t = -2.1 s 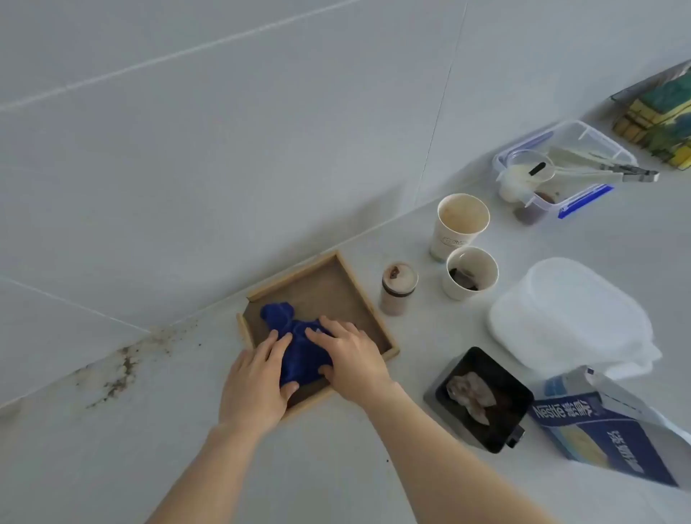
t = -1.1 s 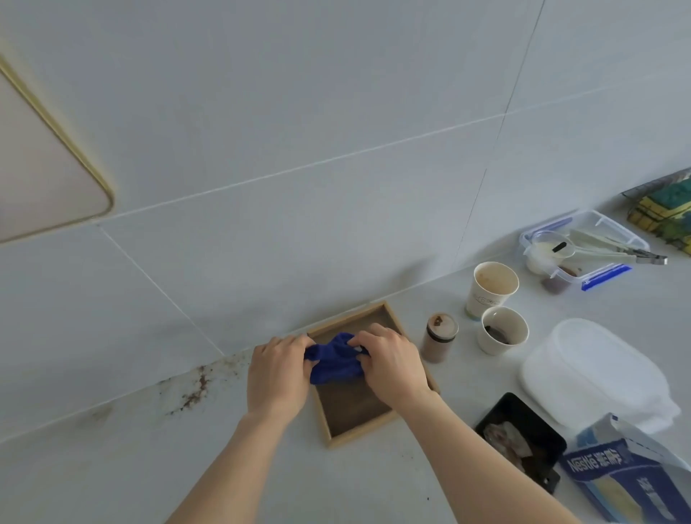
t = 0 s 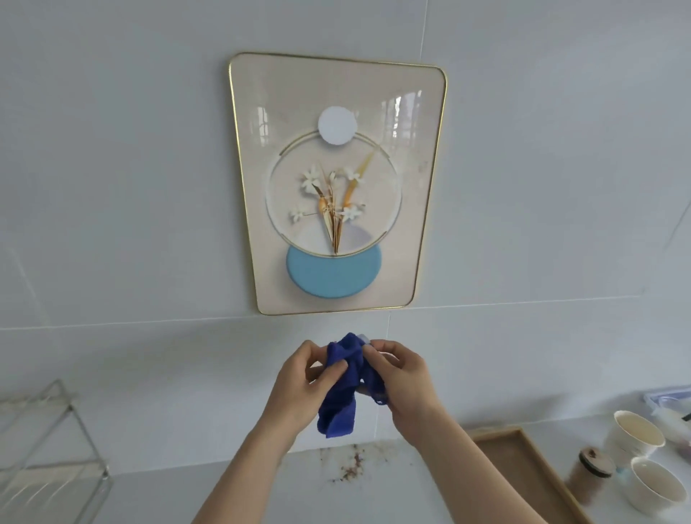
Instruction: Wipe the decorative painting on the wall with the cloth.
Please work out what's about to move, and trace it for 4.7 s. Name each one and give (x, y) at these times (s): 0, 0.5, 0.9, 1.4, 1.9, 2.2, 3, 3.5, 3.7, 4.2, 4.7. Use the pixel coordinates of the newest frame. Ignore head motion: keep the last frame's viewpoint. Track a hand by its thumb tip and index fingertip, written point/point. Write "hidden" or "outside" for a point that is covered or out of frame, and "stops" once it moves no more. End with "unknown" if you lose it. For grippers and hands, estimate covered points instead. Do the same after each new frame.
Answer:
blue cloth: (348, 380) (348, 339) (401, 249) (433, 138) (416, 166) (413, 213) (421, 95) (384, 110) (392, 127) (412, 155) (448, 214)
left hand: (341, 360)/(331, 368) (347, 313)/(329, 286) (396, 286)/(369, 236) (386, 175)/(370, 127) (380, 173)/(364, 127) (380, 172)/(365, 127) (381, 172)/(366, 127) (376, 172)/(358, 127) stops
right hand: (366, 349)/(363, 355) (373, 302)/(323, 317) (400, 250)/(417, 218) (438, 167)/(431, 112) (412, 166)/(411, 146) (415, 217)/(406, 199) (420, 96)/(418, 74) (384, 119)/(376, 97) (391, 135)/(384, 116) (416, 159)/(408, 144) (462, 212)/(447, 217)

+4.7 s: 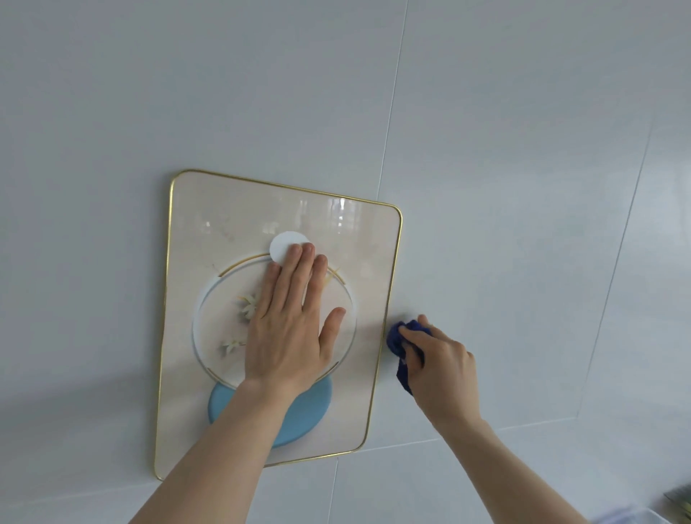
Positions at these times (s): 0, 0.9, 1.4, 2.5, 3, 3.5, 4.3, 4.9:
blue cloth: (406, 348) (244, 201) (220, 207) (217, 261) (234, 327) (250, 359) (301, 413) (350, 483)
left hand: (336, 304)/(315, 257) (223, 277)/(176, 200) (202, 268)/(176, 206) (193, 263)/(174, 205) (187, 260)/(169, 204) (190, 261)/(169, 204) (191, 262)/(170, 204) (246, 408)/(241, 356)
right hand: (420, 346)/(405, 351) (249, 197)/(246, 184) (227, 218)/(221, 196) (214, 271)/(206, 252) (221, 335)/(209, 322) (240, 366)/(227, 358) (321, 432)/(290, 412) (352, 470)/(343, 438)

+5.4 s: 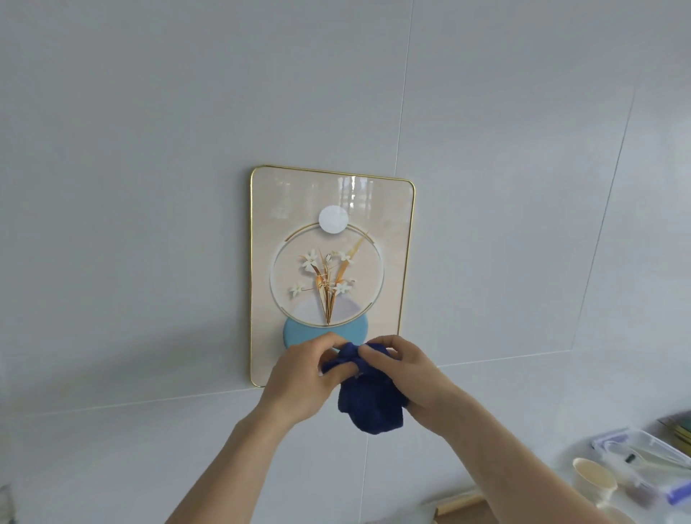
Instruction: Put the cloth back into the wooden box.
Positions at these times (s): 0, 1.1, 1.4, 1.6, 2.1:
blue cloth: (367, 389) (385, 387) (420, 390) (450, 395) (507, 427)
left hand: (356, 361)/(352, 350) (356, 361)/(349, 356) (392, 363)/(384, 361) (421, 369)/(414, 368) (484, 408)/(475, 408)
right hand: (358, 348)/(363, 350) (426, 365)/(417, 358) (459, 367)/(450, 361) (488, 373)/(477, 367) (539, 411)/(526, 405)

